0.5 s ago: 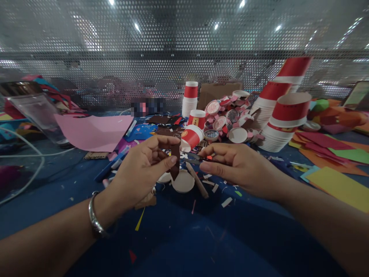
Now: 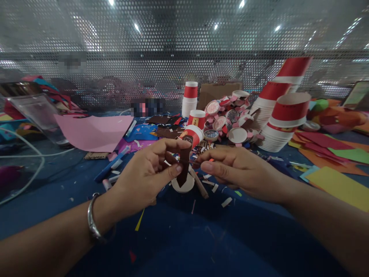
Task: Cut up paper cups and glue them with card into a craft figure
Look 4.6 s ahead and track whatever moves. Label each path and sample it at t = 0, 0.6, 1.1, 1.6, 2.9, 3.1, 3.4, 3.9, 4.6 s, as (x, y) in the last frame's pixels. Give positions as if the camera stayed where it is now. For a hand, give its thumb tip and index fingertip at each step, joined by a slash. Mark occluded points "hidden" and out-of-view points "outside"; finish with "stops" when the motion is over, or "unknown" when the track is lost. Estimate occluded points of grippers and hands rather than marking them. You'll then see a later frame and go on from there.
dark brown pointed card piece: (184, 165) (185, 170) (185, 170) (181, 175) (191, 220) stops
dark-handled scissors: (196, 163) (197, 166) (197, 166) (196, 163) (219, 190) stops
left hand: (185, 166)/(189, 146) (186, 169)/(192, 148) (186, 169)/(193, 148) (186, 168)/(188, 148) (198, 200)/(208, 201) (192, 196)/(202, 198) (184, 185)/(189, 187) (146, 162)/(151, 157) (145, 200)/(150, 191)
right hand: (199, 166)/(202, 179) (197, 168)/(198, 180) (196, 169)/(198, 180) (200, 167)/(201, 173) (212, 169)/(216, 167) (218, 159)/(222, 160) (223, 154)/(225, 156) (253, 155)/(252, 158) (288, 173)/(287, 177)

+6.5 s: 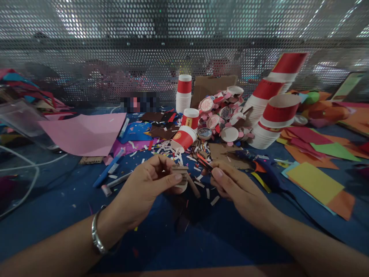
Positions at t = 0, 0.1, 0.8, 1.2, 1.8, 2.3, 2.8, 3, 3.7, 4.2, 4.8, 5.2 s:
small corrugated cardboard piece: (179, 172) (182, 174) (190, 181) (193, 188) (190, 178) (195, 186) (191, 187) (191, 188) (193, 190) (191, 191) (174, 167) (168, 164)
dark-handled scissors: (206, 165) (205, 171) (201, 182) (203, 183) (203, 182) (203, 185) (205, 186) (205, 187) (205, 190) (206, 190) (210, 173) (214, 183)
orange craft knife: (202, 158) (202, 158) (202, 158) (202, 158) (202, 158) (202, 158) (202, 158) (202, 158) (202, 158) (202, 158) (202, 158) (205, 170)
left hand: (186, 175)/(173, 169) (187, 176)/(174, 173) (196, 185)/(183, 185) (199, 188)/(187, 188) (194, 181)/(194, 183) (201, 192)/(203, 196) (198, 191)/(195, 201) (199, 192)/(191, 203) (201, 194)/(189, 206) (201, 192)/(190, 203) (180, 171)/(183, 171) (179, 169)/(175, 164)
right hand: (212, 169)/(209, 181) (208, 173)/(206, 184) (201, 186)/(201, 189) (207, 181)/(209, 194) (208, 179)/(207, 192) (206, 183)/(208, 197) (207, 184)/(210, 198) (207, 184)/(212, 200) (207, 187)/(210, 200) (206, 187)/(210, 202) (210, 175)/(216, 177) (212, 182)/(217, 182)

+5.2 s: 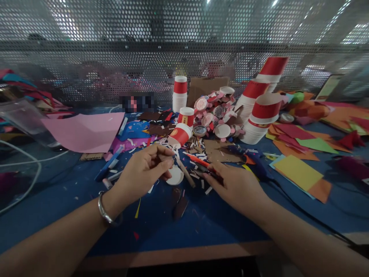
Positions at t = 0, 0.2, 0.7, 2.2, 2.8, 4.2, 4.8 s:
small corrugated cardboard piece: (165, 157) (165, 156) (172, 163) (176, 166) (177, 166) (184, 175) (184, 176)
dark-handled scissors: (208, 174) (208, 176) hidden (213, 183) stops
blue hot glue gun: (257, 164) (257, 164) (257, 164) (276, 131) hidden (239, 185) (238, 187)
left hand: (175, 160)/(172, 156) (173, 161)/(170, 153) (175, 167)/(173, 160) (179, 167)/(173, 158) (178, 168)/(174, 157) (184, 180)/(187, 172) (184, 182)/(187, 174)
right hand: (206, 173)/(211, 174) (206, 175)/(212, 176) (186, 208)/(181, 205) (273, 150)/(263, 153) unknown

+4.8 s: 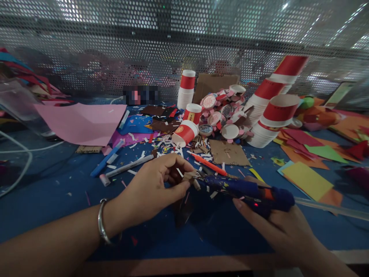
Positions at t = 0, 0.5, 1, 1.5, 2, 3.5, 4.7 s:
dark brown pointed card piece: (184, 215) (184, 215) (184, 215) (184, 215) (183, 217) (185, 173) (193, 170)
small corrugated cardboard piece: (190, 177) (191, 179) (185, 164) (181, 160) (179, 158) (181, 157) (188, 169)
blue hot glue gun: (251, 193) (252, 193) (269, 161) (265, 170) stops
left hand: (191, 184)/(195, 175) (192, 187)/(194, 178) (191, 170)/(184, 159) (187, 165)/(182, 154) (183, 164)/(178, 153) (190, 167)/(181, 151) (195, 174)/(188, 165)
right hand: (237, 201)/(233, 205) (238, 198)/(232, 199) (258, 159)/(269, 180) (212, 195)/(213, 191) (187, 221)/(182, 217) (192, 180)/(189, 173) (198, 169)/(199, 169)

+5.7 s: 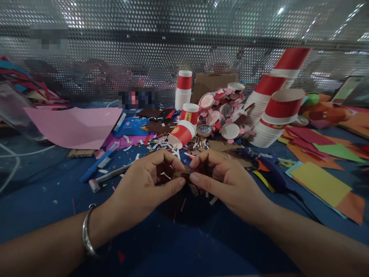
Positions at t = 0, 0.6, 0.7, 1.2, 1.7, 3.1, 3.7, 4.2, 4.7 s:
dark brown pointed card piece: (184, 177) hidden hidden hidden hidden (183, 174) (174, 178) (170, 186) (170, 190)
small corrugated cardboard piece: (183, 175) (185, 176) (185, 175) (184, 178) (183, 173) (178, 164) (172, 160) (174, 166) (176, 171)
blue hot glue gun: (271, 172) (271, 172) (271, 172) (271, 172) (271, 172) (271, 172) (271, 172) (271, 172) (294, 175)
left hand: (189, 181)/(182, 173) (193, 183)/(183, 167) (195, 186)/(184, 169) (196, 189)/(183, 174) (189, 180)/(183, 165) (182, 171)/(179, 154) (178, 163)/(181, 165) (178, 169)/(181, 171) (179, 173)/(180, 179)
right hand: (187, 177)/(191, 170) (183, 182)/(193, 182) (184, 181)/(193, 181) (185, 180)/(193, 184) (186, 176)/(191, 180) (189, 172)/(193, 169) (195, 179)/(194, 181) (274, 171)/(278, 170) (294, 162)/(297, 185)

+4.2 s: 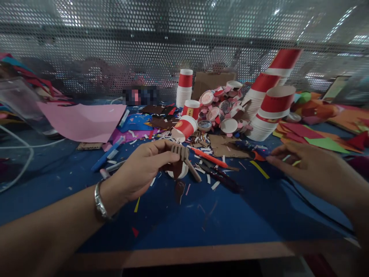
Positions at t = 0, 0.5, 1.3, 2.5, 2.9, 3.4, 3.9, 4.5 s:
dark brown pointed card piece: (177, 168) (177, 171) (169, 172) hidden hidden hidden hidden hidden
small corrugated cardboard piece: (180, 152) (182, 156) (181, 160) (182, 160) stops
blue hot glue gun: (265, 158) (284, 158) (251, 144) (232, 153) (232, 155) (232, 156) stops
left hand: (184, 154)/(186, 156) (184, 157)/(186, 162) (184, 162)/(188, 158) (186, 160)/(189, 156) stops
right hand: (267, 159)/(271, 158) (285, 149)/(287, 169) (244, 153)/(256, 168) (221, 168)/(220, 173) (221, 169)/(226, 179) (221, 169)/(225, 180) (222, 170)/(232, 183) (222, 171)/(229, 183)

